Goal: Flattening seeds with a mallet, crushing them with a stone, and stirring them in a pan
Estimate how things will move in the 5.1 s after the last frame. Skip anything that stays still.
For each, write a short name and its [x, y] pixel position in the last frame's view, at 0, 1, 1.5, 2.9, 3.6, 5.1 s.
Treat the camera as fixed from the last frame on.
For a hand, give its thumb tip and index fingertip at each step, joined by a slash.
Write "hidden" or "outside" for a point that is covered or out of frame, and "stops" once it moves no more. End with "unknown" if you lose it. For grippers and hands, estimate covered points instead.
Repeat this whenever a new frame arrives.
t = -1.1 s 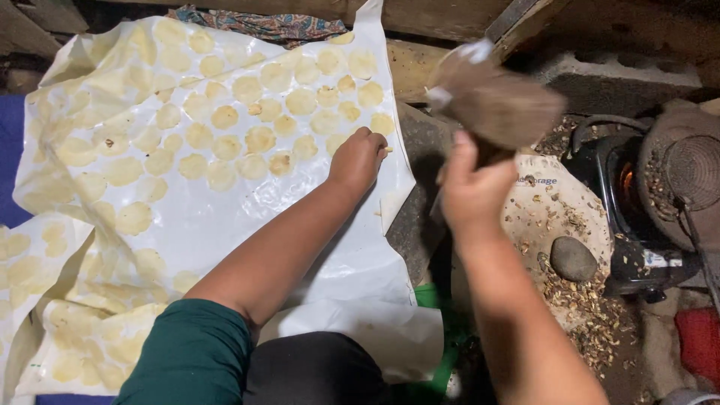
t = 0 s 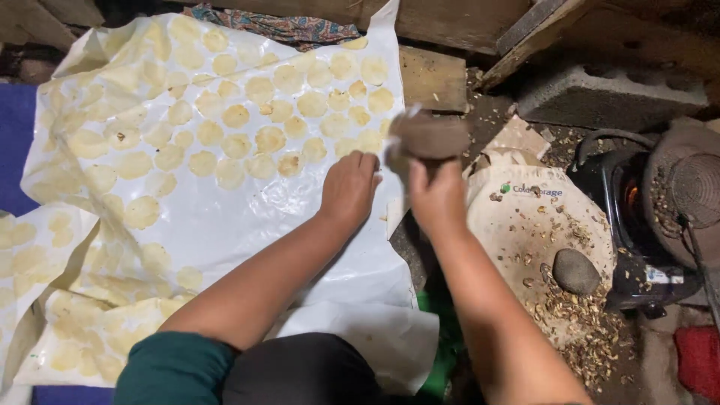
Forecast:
wooden-handled mallet: [430, 144] [405, 163] stops
long-handled wire strainer: [691, 216] [691, 216] [676, 208] [675, 207] [676, 215] [664, 205]
left hand: [381, 184]/[374, 169] [363, 242]/[382, 233] [237, 253]/[266, 215] [332, 347]/[345, 327] [328, 346]/[340, 327] [531, 154]/[531, 164]
right hand: [410, 166]/[430, 164] [494, 216]/[501, 205] [646, 261]/[631, 268] [639, 268]/[639, 253] [657, 287]/[649, 268] [695, 332]/[683, 299]

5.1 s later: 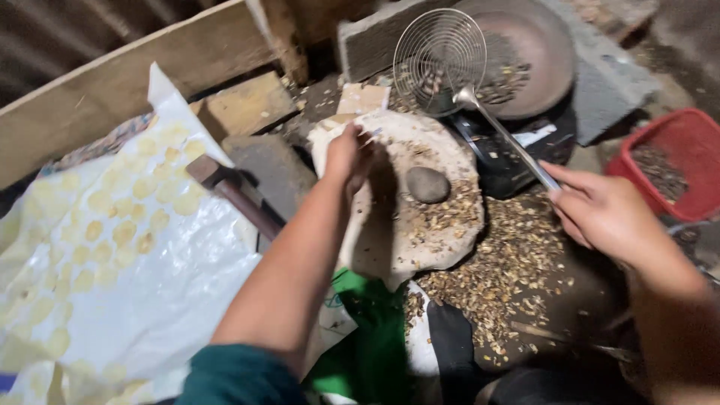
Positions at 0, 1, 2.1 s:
round grey stone: [428, 185] [389, 178] [371, 181]
left hand: [350, 125]/[365, 129] [334, 196]/[339, 198] [371, 205]/[367, 195]
right hand: [558, 201]/[541, 172] [387, 203]/[383, 173] [377, 191]/[376, 172]

